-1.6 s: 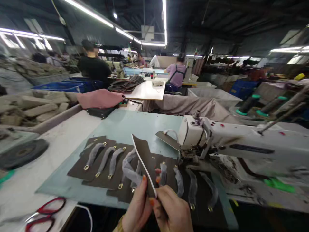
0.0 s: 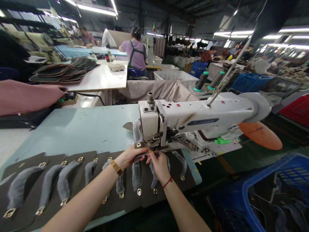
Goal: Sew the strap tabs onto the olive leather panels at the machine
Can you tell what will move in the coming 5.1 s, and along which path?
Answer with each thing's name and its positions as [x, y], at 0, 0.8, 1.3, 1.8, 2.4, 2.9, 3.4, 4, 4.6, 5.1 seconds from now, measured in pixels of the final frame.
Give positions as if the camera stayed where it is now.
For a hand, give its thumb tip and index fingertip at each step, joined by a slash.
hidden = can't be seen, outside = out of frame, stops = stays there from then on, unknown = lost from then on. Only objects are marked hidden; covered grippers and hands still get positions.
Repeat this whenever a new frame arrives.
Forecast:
olive leather panel with wrapped handle: [141, 138] [138, 136] [137, 137] [128, 149] [130, 158] [130, 158] [130, 158] [129, 159] [123, 157] [125, 159]
olive leather panel with wrapped handle: [129, 126] [129, 126] [129, 126] [129, 126] [129, 126] [126, 123] [96, 149] [158, 84] hidden hidden
small metal thread snips: [157, 154] [156, 152] [156, 157] [160, 161] [173, 168] [158, 169] [141, 145] [171, 168] [158, 160] [159, 160]
left hand: [148, 149]/[148, 150] [147, 146]/[147, 147] [146, 146]/[146, 148] [148, 149]/[149, 156] [134, 143]/[137, 142] [123, 116]/[127, 113] [94, 134]/[100, 128] [123, 157]/[131, 158] [146, 162]/[148, 146] [146, 162]/[147, 147]
right hand: [151, 150]/[147, 160] [151, 149]/[147, 159] [150, 154]/[147, 165] [153, 160]/[150, 167] [167, 167]/[167, 169] [157, 170]/[155, 165] [143, 149]/[142, 148] [166, 164]/[163, 166] [152, 156]/[149, 159] [153, 156]/[151, 164]

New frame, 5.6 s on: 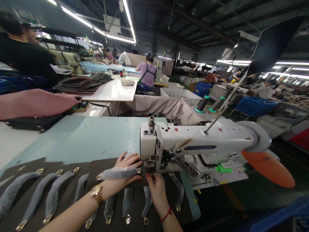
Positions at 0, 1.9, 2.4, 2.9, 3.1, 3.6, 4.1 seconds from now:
olive leather panel with wrapped handle: [119, 173] [119, 168] [119, 169] [123, 166] [122, 163] [120, 173] [116, 173]
right hand: [148, 174]/[145, 179] [147, 178]/[146, 194] [147, 178]/[148, 191] [148, 169]/[144, 179] stops

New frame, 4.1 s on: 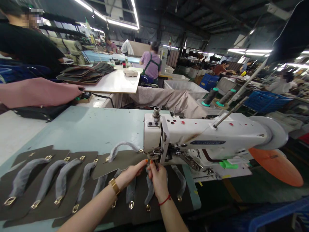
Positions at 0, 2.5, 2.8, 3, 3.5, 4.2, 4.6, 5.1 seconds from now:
olive leather panel with wrapped handle: [120, 162] [123, 194] [138, 201] [146, 195] [141, 204] [144, 203] [143, 195] [142, 183]
small metal thread snips: [156, 166] [151, 169] [156, 166] [158, 165] [161, 185] [159, 189] [158, 181] [158, 170]
left hand: [147, 160]/[142, 171] [150, 159]/[153, 156] [150, 158]/[151, 157] [142, 156]/[144, 152] [143, 174]/[144, 167] [148, 173]/[150, 174] [148, 167]/[150, 164] [148, 158]/[151, 157]
right hand: [151, 161]/[148, 170] [146, 164]/[143, 169] [149, 164]/[148, 169] [150, 166]/[150, 169] [155, 180]/[151, 180] [151, 185]/[148, 187] [150, 177]/[148, 180] [150, 166]/[147, 166]

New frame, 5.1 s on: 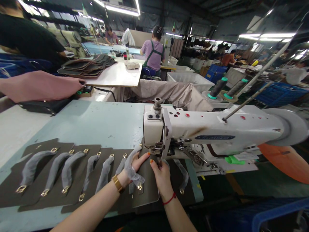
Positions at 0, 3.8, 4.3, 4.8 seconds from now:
olive leather panel with wrapped handle: [144, 177] [135, 154] [138, 162] [145, 161]
small metal thread snips: [160, 164] [150, 162] [154, 165] [158, 165]
left hand: [150, 152]/[153, 151] [151, 149]/[156, 142] unknown
right hand: [152, 161]/[149, 160] [143, 160]/[142, 166] [147, 163]/[148, 169] [151, 162]/[149, 165]

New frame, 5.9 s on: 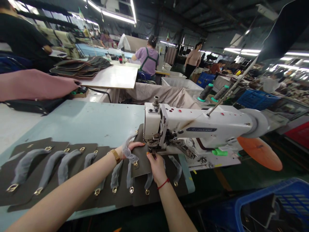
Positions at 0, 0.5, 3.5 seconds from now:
left hand: [144, 145]/[145, 144] [144, 144]/[146, 144] [144, 139]/[143, 136]

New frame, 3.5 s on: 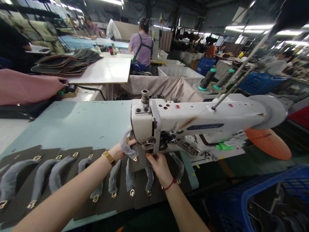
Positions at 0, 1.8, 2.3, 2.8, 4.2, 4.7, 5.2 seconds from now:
olive leather panel with wrapped handle: [138, 152] [138, 149] [137, 149] [126, 155] [127, 161] stops
left hand: [140, 140]/[139, 136] [145, 159]/[147, 170] [145, 158]/[146, 173] [122, 166]/[122, 182] [149, 153]/[150, 151] [147, 157]/[149, 150] [145, 159]/[148, 151]

